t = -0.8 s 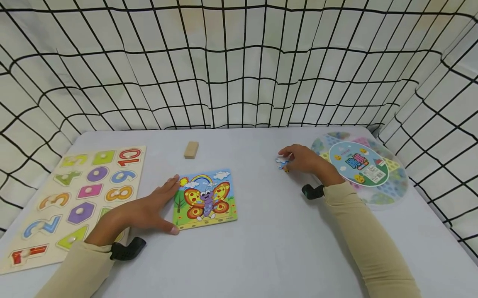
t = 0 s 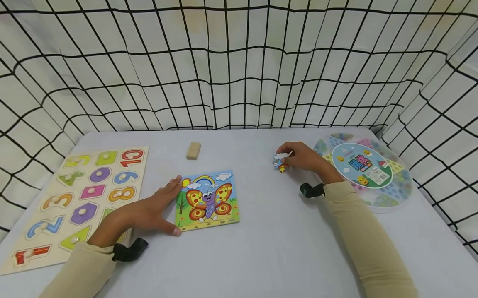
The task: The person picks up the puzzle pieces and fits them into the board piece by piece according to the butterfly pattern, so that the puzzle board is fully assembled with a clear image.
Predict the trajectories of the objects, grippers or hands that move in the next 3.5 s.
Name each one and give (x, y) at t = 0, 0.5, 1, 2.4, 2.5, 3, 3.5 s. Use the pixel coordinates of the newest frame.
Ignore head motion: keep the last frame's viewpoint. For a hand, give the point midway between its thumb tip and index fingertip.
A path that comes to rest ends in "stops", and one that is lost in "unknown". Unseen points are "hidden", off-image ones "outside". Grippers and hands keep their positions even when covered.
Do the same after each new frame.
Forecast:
blue cloud jigsaw piece: (280, 162) (280, 159) (266, 162) (232, 172) (228, 173) (223, 178) hidden
right hand: (271, 158) (270, 153) (257, 155) (223, 167) (220, 168) (214, 173) unknown

